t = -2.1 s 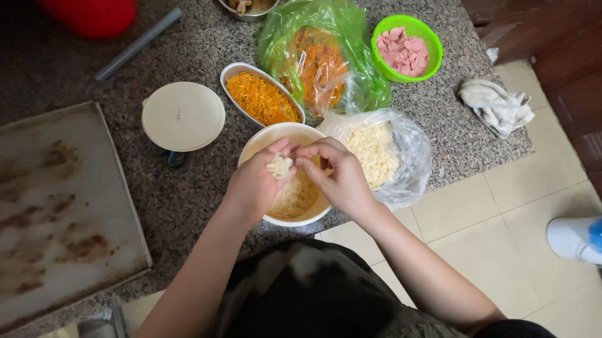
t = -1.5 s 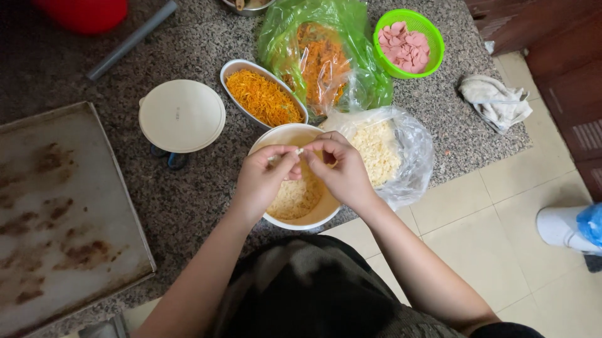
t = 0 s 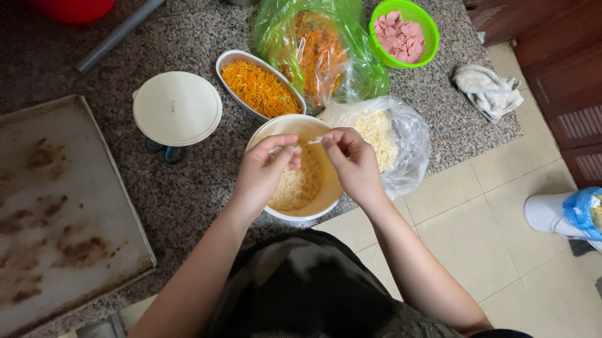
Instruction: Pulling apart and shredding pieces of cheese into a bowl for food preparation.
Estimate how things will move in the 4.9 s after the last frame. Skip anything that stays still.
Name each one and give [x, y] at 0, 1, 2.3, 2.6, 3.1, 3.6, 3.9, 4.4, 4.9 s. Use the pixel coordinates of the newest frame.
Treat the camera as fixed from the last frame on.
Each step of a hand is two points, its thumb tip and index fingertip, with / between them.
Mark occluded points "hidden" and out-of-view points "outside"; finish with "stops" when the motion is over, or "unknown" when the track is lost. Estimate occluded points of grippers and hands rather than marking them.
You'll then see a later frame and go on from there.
clump of white cheese: [277, 150] [287, 165] [298, 150] [302, 151] [306, 151] [308, 150] [305, 152] stops
left hand: [293, 149]/[297, 138] [279, 139]/[292, 134] [299, 152]/[305, 147] [305, 153]/[307, 150] [305, 152]/[308, 152] [306, 151]/[308, 151] [304, 153]/[307, 153] [302, 160]/[306, 154] [301, 158]/[304, 154]
right hand: [325, 141]/[322, 142] [296, 163]/[297, 158] [318, 149]/[315, 148] [308, 151]/[308, 150] [315, 153]/[317, 147] [315, 150]/[314, 147] [311, 153]/[312, 149] [312, 157]/[312, 152] [332, 146]/[330, 142]

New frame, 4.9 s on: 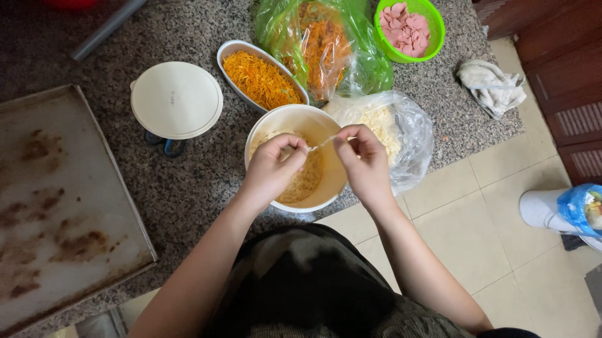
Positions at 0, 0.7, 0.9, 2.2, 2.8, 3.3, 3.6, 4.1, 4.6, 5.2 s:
clump of white cheese: [309, 149] [292, 157] [294, 160] [305, 146] [300, 145] [311, 147] [311, 145] [313, 146] [313, 150] [309, 151]
left hand: [305, 153]/[308, 149] [290, 126]/[310, 141] [288, 128]/[306, 141] [305, 148]/[310, 136] [300, 146]/[307, 136] [310, 150]/[311, 147] stops
right hand: [337, 141]/[335, 137] [322, 150]/[324, 138] [309, 151]/[313, 142] [328, 144]/[327, 142] [328, 145]/[325, 147] [319, 149]/[319, 150] [322, 149]/[321, 149] [320, 149]/[320, 148] [320, 153]/[320, 151] [331, 147]/[332, 146]

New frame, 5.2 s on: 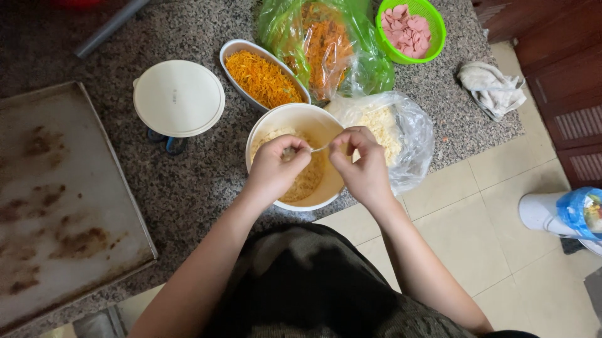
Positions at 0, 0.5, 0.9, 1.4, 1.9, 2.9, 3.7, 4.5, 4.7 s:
clump of white cheese: [311, 151] [311, 152] [304, 156] [295, 160] [309, 145] [306, 145] [313, 143] [292, 159] [295, 160]
left hand: [312, 152]/[311, 149] [311, 153]/[311, 151] [312, 144]/[313, 146] [295, 130]/[307, 134] [306, 149]/[309, 137] [307, 144]/[310, 142] [312, 145]/[312, 145] [289, 122]/[296, 121] [294, 135]/[296, 124]
right hand: [333, 148]/[334, 147] [326, 148]/[326, 146] [323, 149]/[323, 146] [301, 165]/[307, 157] [318, 149]/[316, 146] [333, 142]/[331, 140] [322, 149]/[325, 143] [303, 160]/[305, 153] [307, 155]/[308, 154]

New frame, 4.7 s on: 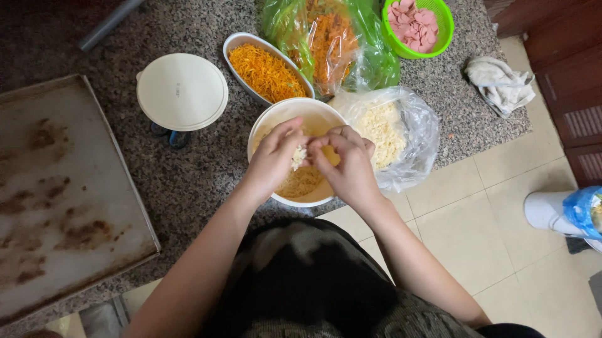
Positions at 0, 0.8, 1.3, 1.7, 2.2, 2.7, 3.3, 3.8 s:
clump of white cheese: [299, 156] [308, 149] [303, 140] [306, 140] [305, 141] [307, 142] [315, 142] [315, 143]
left hand: [299, 130]/[301, 120] [305, 149]/[304, 119] [312, 145]/[310, 124] [314, 147]/[314, 127] [312, 148]/[315, 127] [311, 147]/[316, 127] [317, 144]/[317, 141] [314, 148]/[315, 147]
right hand: [311, 151]/[313, 150] [317, 147]/[316, 147] [337, 138]/[337, 135] [330, 145]/[334, 133] [346, 133]/[346, 131] [322, 147]/[323, 146] stops

